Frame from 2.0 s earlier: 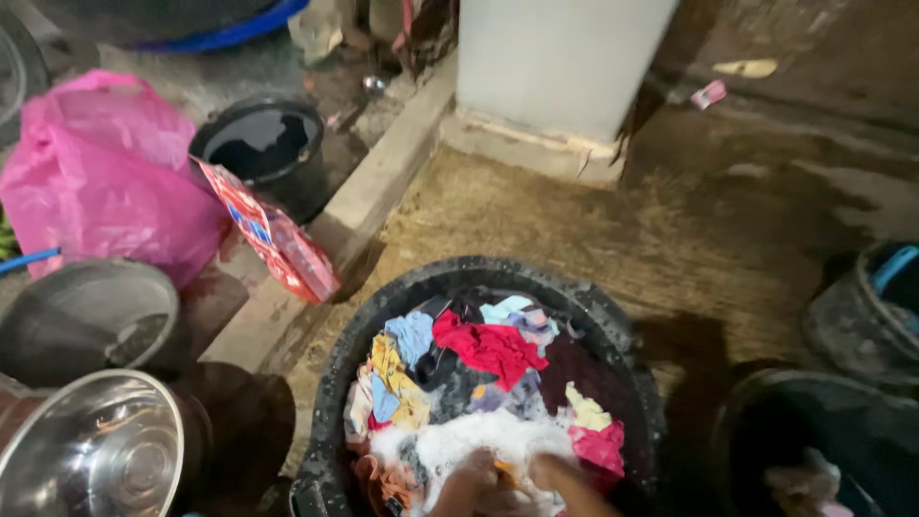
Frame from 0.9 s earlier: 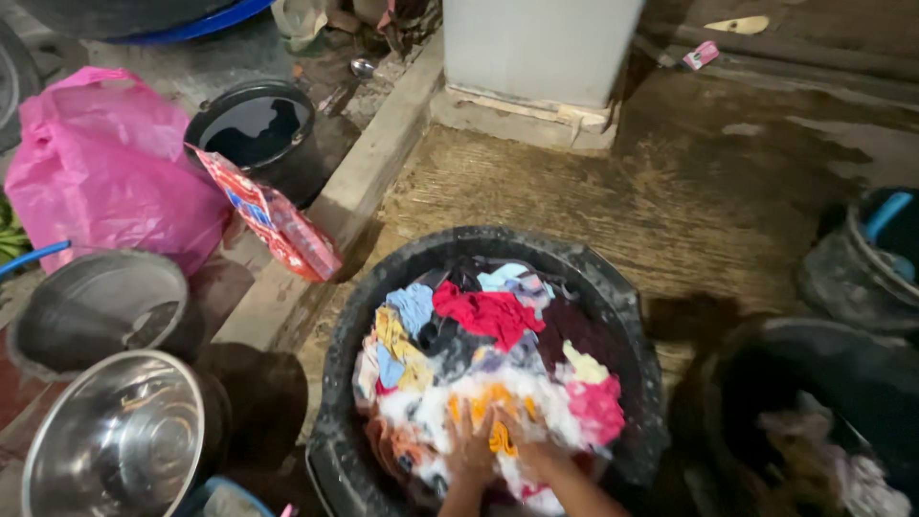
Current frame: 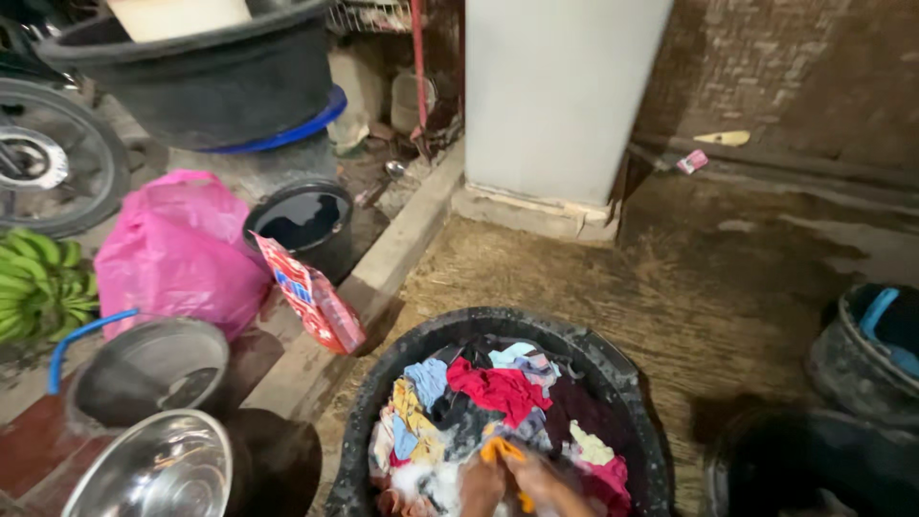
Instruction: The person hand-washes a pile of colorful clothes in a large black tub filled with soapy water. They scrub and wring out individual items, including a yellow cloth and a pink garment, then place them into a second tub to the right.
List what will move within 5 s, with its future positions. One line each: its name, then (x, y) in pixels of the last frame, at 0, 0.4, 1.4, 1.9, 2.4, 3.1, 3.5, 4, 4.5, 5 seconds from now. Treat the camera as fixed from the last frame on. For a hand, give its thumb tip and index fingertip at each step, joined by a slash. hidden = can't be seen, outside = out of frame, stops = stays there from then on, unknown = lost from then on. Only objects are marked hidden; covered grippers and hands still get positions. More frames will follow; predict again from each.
orange-yellow cloth: (505, 462) (522, 497) (544, 492) outside outside (539, 501) (531, 500) (524, 488) (489, 515) (534, 496)
left hand: (502, 462)/(488, 453) (511, 451)/(536, 475) (538, 469)/(554, 489) (541, 463)/(535, 475) (501, 452)/(521, 470) (519, 450)/(565, 479) (513, 449)/(545, 467) (510, 450)/(525, 461) (492, 449)/(514, 467) (513, 448)/(504, 452)
right hand: (499, 450)/(498, 453) (515, 457)/(515, 462) (535, 461)/(542, 474) (546, 461)/(537, 477) outside/(499, 504) (526, 491)/(530, 480) (532, 469)/(532, 484) (536, 447)/(539, 474) outside/(495, 497) (535, 439)/(534, 458)

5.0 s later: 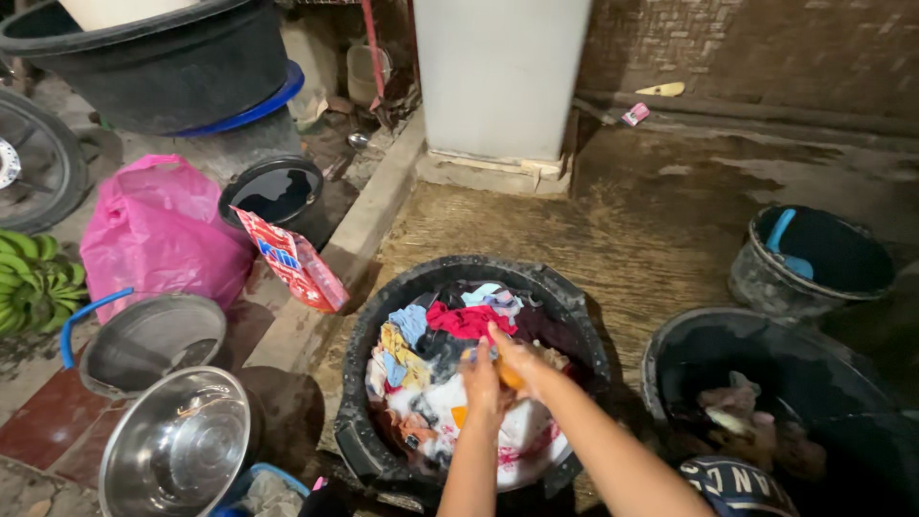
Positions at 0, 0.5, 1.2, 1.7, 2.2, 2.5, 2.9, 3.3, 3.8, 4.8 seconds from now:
orange-yellow cloth: (503, 378) (501, 393) (518, 399) (492, 404) (513, 364) (477, 382) (514, 391) (523, 390) (474, 362) (496, 362)
left hand: (483, 343)/(477, 351) (484, 353)/(508, 363) (496, 343)/(515, 353) (475, 348)/(484, 350) (487, 345)/(521, 353) (493, 366)/(510, 369) (492, 353)/(507, 362) (503, 344)/(521, 354) (472, 352)/(485, 353) (494, 342)/(514, 346)
right hand: (500, 334)/(501, 352) (485, 369)/(493, 372) (505, 350)/(513, 358) (482, 369)/(491, 367) (498, 360)/(502, 352) (464, 396)/(464, 385) (474, 391)/(476, 377) (515, 354)/(513, 355) (462, 384)/(476, 366) (500, 329)/(508, 339)

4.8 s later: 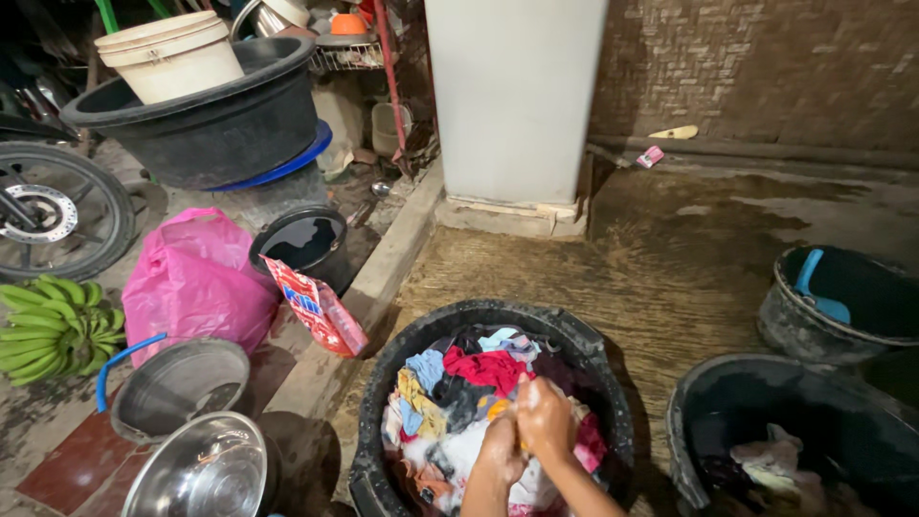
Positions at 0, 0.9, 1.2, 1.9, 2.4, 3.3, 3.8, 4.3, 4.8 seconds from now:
orange-yellow cloth: (511, 421) (514, 411) (520, 443) (507, 427) (503, 429) (483, 414) (509, 427) (510, 410) (496, 407)
left hand: (510, 399)/(530, 404) (491, 391)/(520, 406) (492, 394)/(502, 402) (471, 413)/(497, 399) (483, 390)/(502, 405) (480, 402)/(498, 406) (514, 392)/(549, 410) (509, 394)/(523, 400) (491, 387)/(513, 405)
right hand: (515, 387)/(524, 397) (497, 430)/(504, 407) (507, 400)/(519, 400) (481, 446)/(485, 427) (471, 451)/(477, 432) (478, 420)/(490, 409) (519, 392)/(519, 389) (511, 387)/(517, 404) (506, 400)/(508, 406)

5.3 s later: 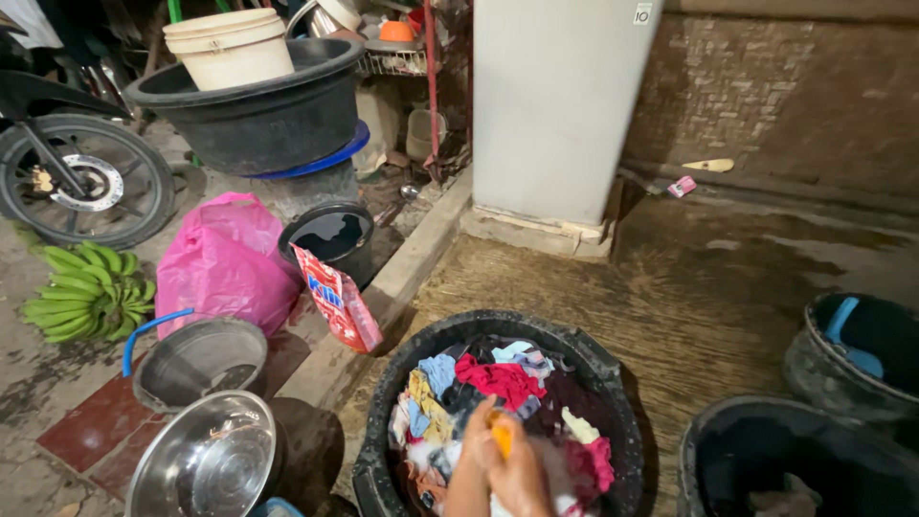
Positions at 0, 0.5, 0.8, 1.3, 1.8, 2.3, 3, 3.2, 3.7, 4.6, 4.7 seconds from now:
orange-yellow cloth: (501, 435) (535, 464) (509, 446) (507, 444) (526, 458) (504, 452) (523, 454) (516, 468) (520, 484) (520, 411) (524, 418)
left hand: (498, 396)/(507, 414) (520, 395)/(526, 405) (524, 406)/(539, 423) (498, 413)/(512, 427) (504, 402)/(500, 419) (496, 407)/(499, 412) (483, 405)/(481, 396) (468, 415)/(471, 398) (518, 501)/(513, 481) (481, 402)/(486, 390) (477, 409)/(476, 398)
right hand: (496, 441)/(501, 425) (532, 404)/(526, 418) (530, 405)/(521, 400) (499, 429)/(502, 440) (511, 428)/(506, 415) (510, 420)/(513, 425) (512, 454)/(519, 440) (513, 445)/(523, 424) (533, 509)/(517, 463) (536, 405)/(549, 394) (541, 409)/(556, 398)

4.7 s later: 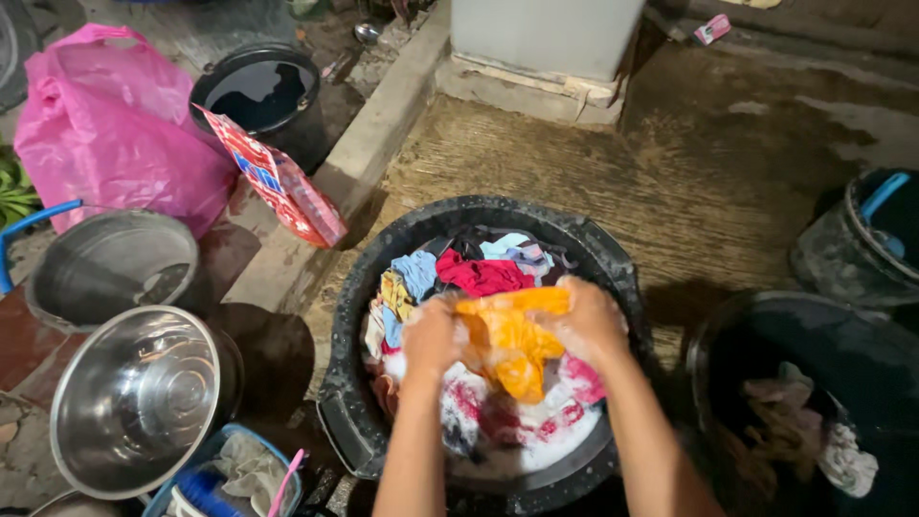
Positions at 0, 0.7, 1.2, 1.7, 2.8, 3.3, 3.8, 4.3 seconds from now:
orange-yellow cloth: (514, 333) (513, 351) (513, 362) (471, 405) (503, 384) (526, 394) (490, 413) (535, 407)
left hand: (456, 322)/(455, 307) (497, 414)/(489, 400) (501, 338)/(490, 335) (481, 344)/(508, 354) (482, 350)/(510, 355) (512, 358)/(522, 360) (475, 352)/(515, 366) (526, 358)/(525, 372)
right hand: (536, 324)/(555, 310) (510, 393)/(514, 376) (506, 330)/(490, 349) (464, 402)/(470, 386) (483, 396)/(486, 380) (532, 358)/(536, 361) (483, 413)/(487, 410) (521, 376)/(525, 357)

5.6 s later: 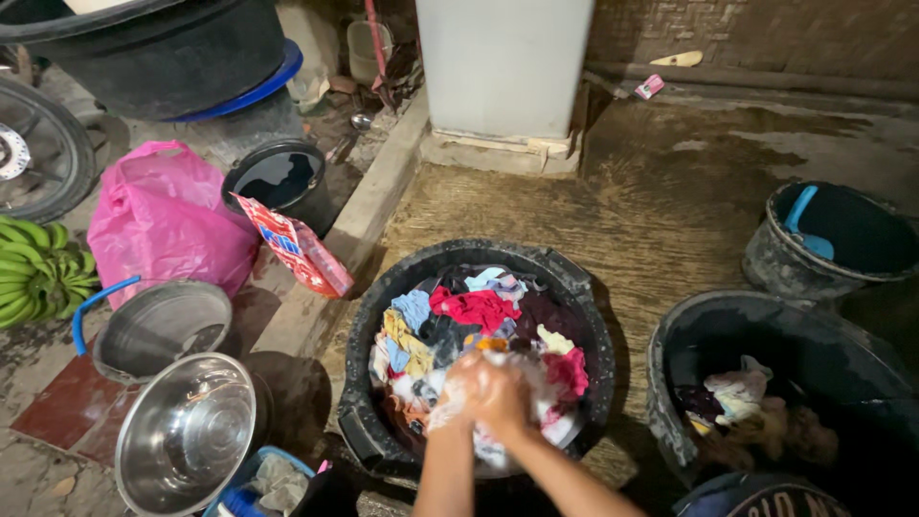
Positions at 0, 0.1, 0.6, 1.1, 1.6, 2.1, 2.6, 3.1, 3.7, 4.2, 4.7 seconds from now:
orange-yellow cloth: (491, 359) (473, 365) (487, 382) (476, 388) (505, 368) (468, 361) (509, 362) (486, 340) (473, 354) (501, 374) (497, 373)
left hand: (471, 346)/(492, 351) (481, 346)/(497, 351) (478, 341)/(482, 346) (458, 335)/(478, 341) (486, 333)/(501, 339) (473, 343)/(479, 343) (497, 358)/(501, 344) (492, 347)/(491, 344) (477, 333)/(492, 344) (476, 328)/(493, 335) (474, 339)/(477, 344)
right hand: (466, 376)/(471, 375) (485, 350)/(489, 358) (486, 347)/(488, 352) (456, 375)/(464, 348) (502, 332)/(513, 341) (465, 371)/(471, 352) (509, 330)/(492, 332) (459, 342)/(472, 327) (455, 344)/(464, 356) (478, 343)/(485, 322) (501, 329)/(509, 341)

